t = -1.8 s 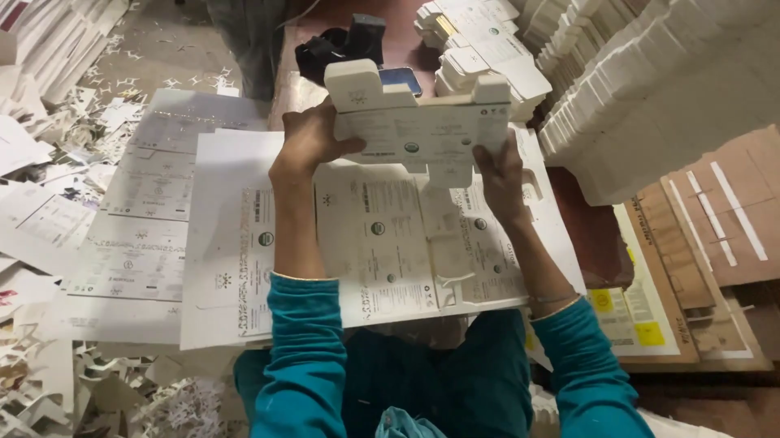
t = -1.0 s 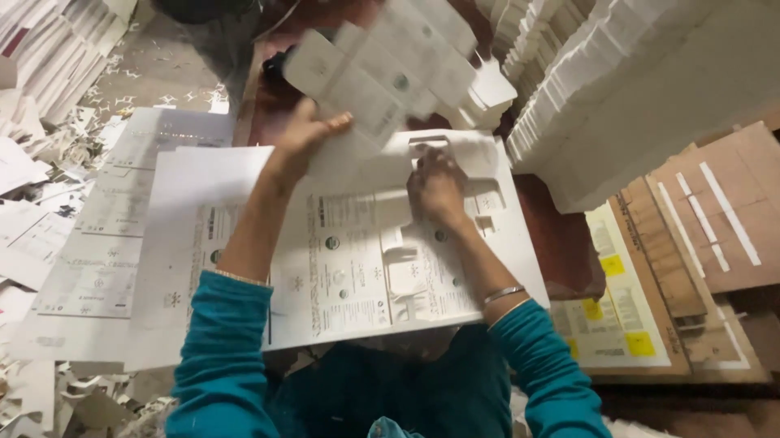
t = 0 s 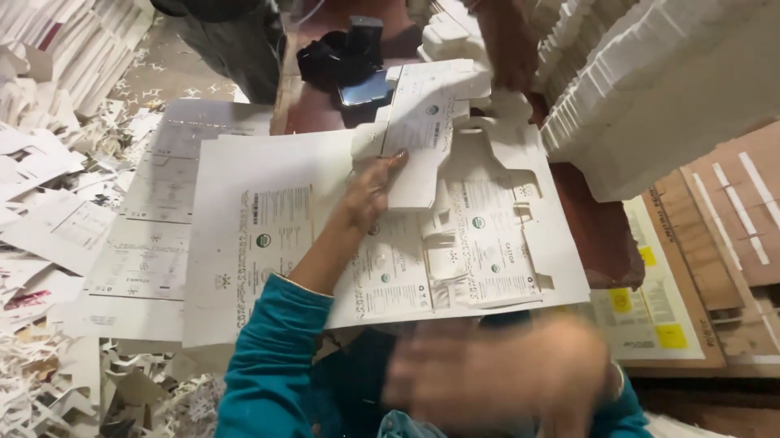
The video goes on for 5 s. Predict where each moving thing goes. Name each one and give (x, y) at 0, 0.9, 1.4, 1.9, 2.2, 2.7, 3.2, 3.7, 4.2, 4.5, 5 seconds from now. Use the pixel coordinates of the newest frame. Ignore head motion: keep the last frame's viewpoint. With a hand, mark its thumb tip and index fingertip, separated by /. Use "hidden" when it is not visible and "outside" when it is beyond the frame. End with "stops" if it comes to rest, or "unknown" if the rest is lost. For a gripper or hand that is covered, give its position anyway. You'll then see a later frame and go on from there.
bundle of white die-cut carton blanks: (420, 122) (418, 123) (427, 115) (471, 14) (470, 36) (462, 37) (460, 38) (479, 48) (483, 61) stops
bundle of white die-cut carton blanks: (385, 258) (385, 258) (385, 258) (385, 258) (385, 258) (385, 258) (385, 258) (385, 258) (385, 258) (385, 258) (379, 222)
left hand: (388, 151)/(405, 151) (409, 143)/(421, 146) (403, 146)/(420, 141) (478, 15)/(471, 16) (473, 41)/(463, 45) (476, 37)/(475, 36) (414, 22)/(375, 17) (467, 21)/(458, 30) (414, 94)/(390, 98) (402, 116)/(395, 122) (410, 102)/(387, 106)
right hand: outside/(420, 392) (492, 208)/(459, 128) (459, 161)/(465, 164) (438, 172)/(440, 158) (447, 185)/(452, 178) (441, 176)/(446, 162) (437, 176)/(441, 161) (438, 177)/(444, 164) (441, 158)/(442, 152) (438, 150)/(440, 155) (434, 153)/(423, 154)

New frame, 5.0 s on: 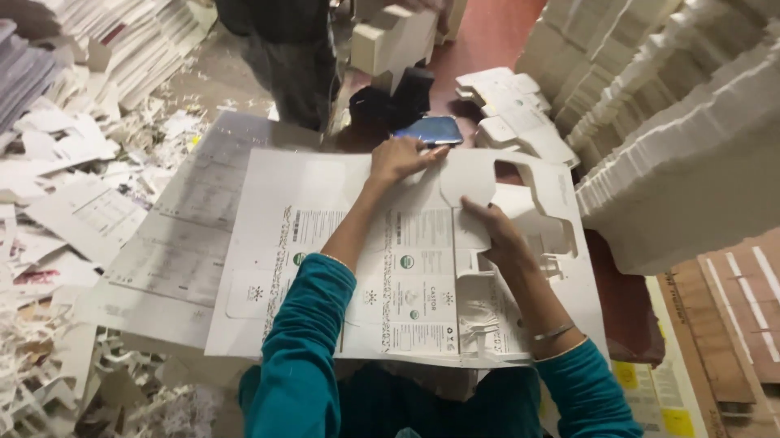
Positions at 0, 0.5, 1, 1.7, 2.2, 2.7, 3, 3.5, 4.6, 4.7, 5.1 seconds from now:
bundle of white die-cut carton blanks: (417, 258) (422, 257) (431, 249) (424, 261) (431, 264) (413, 255) (356, 227) (375, 239) (375, 247) (380, 249) (389, 256)
left hand: (451, 149)/(426, 148) (437, 154)/(417, 159) (408, 110)/(418, 158) (405, 118)/(453, 141) (444, 158)/(460, 174) (375, 155)/(380, 161) (286, 99)/(297, 122) (325, 109)/(334, 143) (339, 136)/(360, 154) (352, 129)/(369, 157) (355, 133)/(365, 165)
right hand: (466, 200)/(453, 198) (451, 210)/(447, 189) (454, 218)/(455, 190) (503, 233)/(500, 217) (453, 305)/(481, 277) (463, 309)/(468, 331) (447, 300)/(446, 309) (412, 202)/(401, 213) (420, 223)/(432, 247) (435, 240)/(432, 241) (459, 257)/(477, 263)

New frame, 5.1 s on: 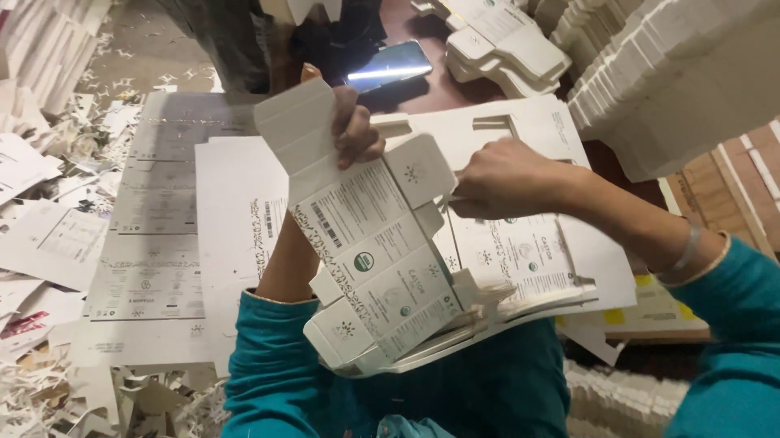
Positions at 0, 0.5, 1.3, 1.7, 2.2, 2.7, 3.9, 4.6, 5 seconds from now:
bundle of white die-cut carton blanks: (372, 246) (372, 240) (315, 220) (226, 257) (296, 405) (32, 286) (489, 3) (502, 25) (502, 25)
left hand: (300, 95)/(324, 131) (299, 91)/(319, 129) (199, 99)/(225, 113) (106, 206)/(128, 197) outside outside (396, 212)/(365, 180) (276, 159)/(250, 155) (232, 186)/(230, 196)
right hand: (456, 208)/(477, 209) (423, 183)/(411, 185) (392, 336)/(422, 287) (366, 315)/(384, 277) (360, 294)/(372, 266) (357, 293)/(360, 257) (518, 16)/(536, 22) (416, 139)/(411, 139) (381, 168)/(379, 180)

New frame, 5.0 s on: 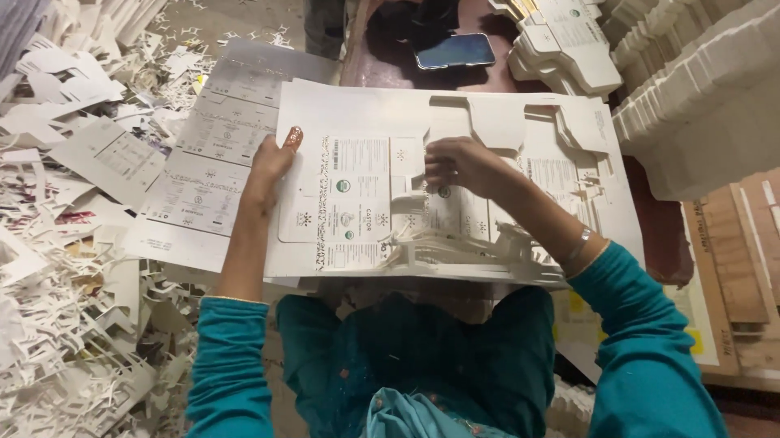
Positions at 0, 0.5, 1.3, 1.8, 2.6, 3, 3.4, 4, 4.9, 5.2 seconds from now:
bundle of white die-cut carton blanks: (353, 189) (347, 189) (348, 226) (375, 197) (379, 177) (404, 166) (408, 153) (388, 157) (378, 144) (377, 143)
batch of white die-cut sheets with cut-out frames: (448, 189) (448, 183) (479, 195) (461, 170) (479, 169) (485, 189) (498, 184) (472, 187) stops
left hand: (300, 135)/(292, 146) (337, 110)/(262, 64) (437, 103)/(420, 100) (383, 50)/(351, 62) (339, 22)/(327, 64) (337, 42)/(320, 74) (374, 98)/(388, 95) (374, 99)/(381, 95) (352, 92)/(347, 80) (351, 81)/(343, 82)
right hand: (433, 146)/(428, 158) (392, 146)/(389, 134) (378, 183)/(380, 166) (413, 152)/(409, 134) (427, 132)/(422, 116) (457, 141)/(457, 117) (459, 117)/(457, 100) (432, 158)/(442, 166) (450, 334)/(458, 318) (420, 337)/(433, 308)

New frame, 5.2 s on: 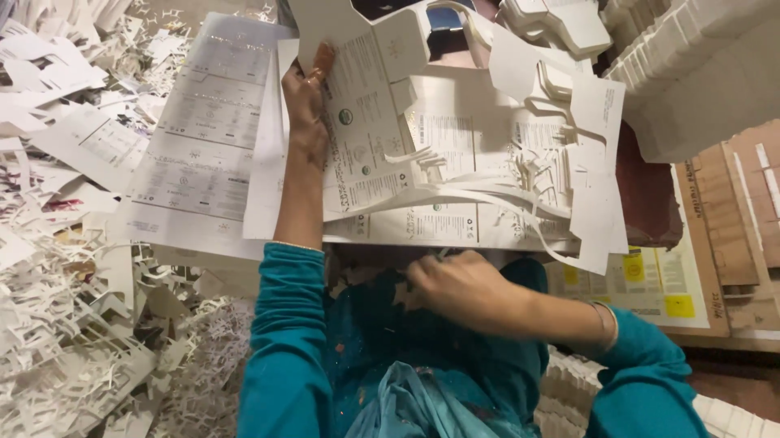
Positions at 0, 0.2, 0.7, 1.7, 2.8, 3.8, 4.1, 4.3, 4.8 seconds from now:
bundle of white die-cut carton blanks: (358, 112) (351, 110) (333, 103) (333, 102) hidden (465, 72) outside outside (538, 5)
batch of white die-cut sheets with cut-out frames: (448, 146) (448, 146) (448, 146) (477, 141) (471, 138) (451, 154) (451, 154) (439, 161) (434, 167)
left hand: (329, 48)/(322, 51) (311, 43)/(311, 46) (266, 45)/(289, 35) (262, 85)/(280, 62) unknown
right hand: (409, 306)/(421, 277) (400, 205)/(402, 148) (439, 211)/(429, 180) (376, 193)/(385, 179) (354, 206)/(359, 195) (560, 97)/(572, 88) outside outside (564, 74)/(603, 55)

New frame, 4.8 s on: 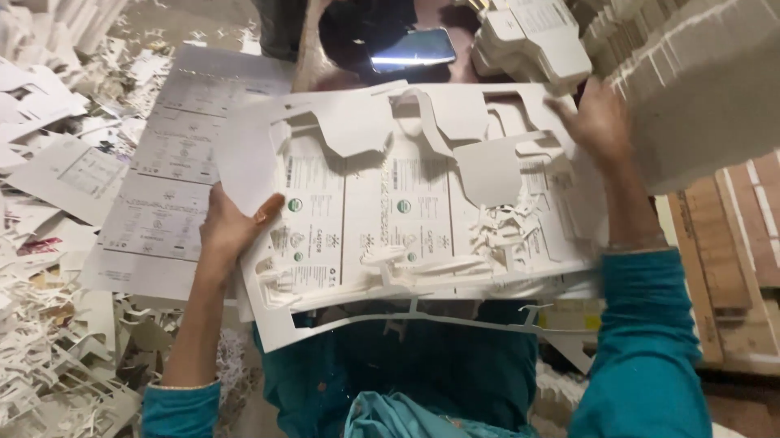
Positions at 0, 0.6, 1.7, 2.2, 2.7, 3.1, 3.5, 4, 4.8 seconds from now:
batch of white die-cut sheets with cut-out frames: (414, 204) (428, 206) (328, 242) outside outside hidden hidden hidden hidden
left hand: (283, 201)/(247, 192) (282, 206)/(226, 190) (137, 281)/(127, 242) outside unknown
right hand: (545, 102)/(586, 81) (574, 162)/(587, 133) (479, 207)/(497, 174) (217, 118)/(222, 107) (100, 342)/(25, 317) (455, 208)/(441, 170) (588, 249)/(608, 224) (583, 242)/(595, 231) (590, 224)/(602, 219)

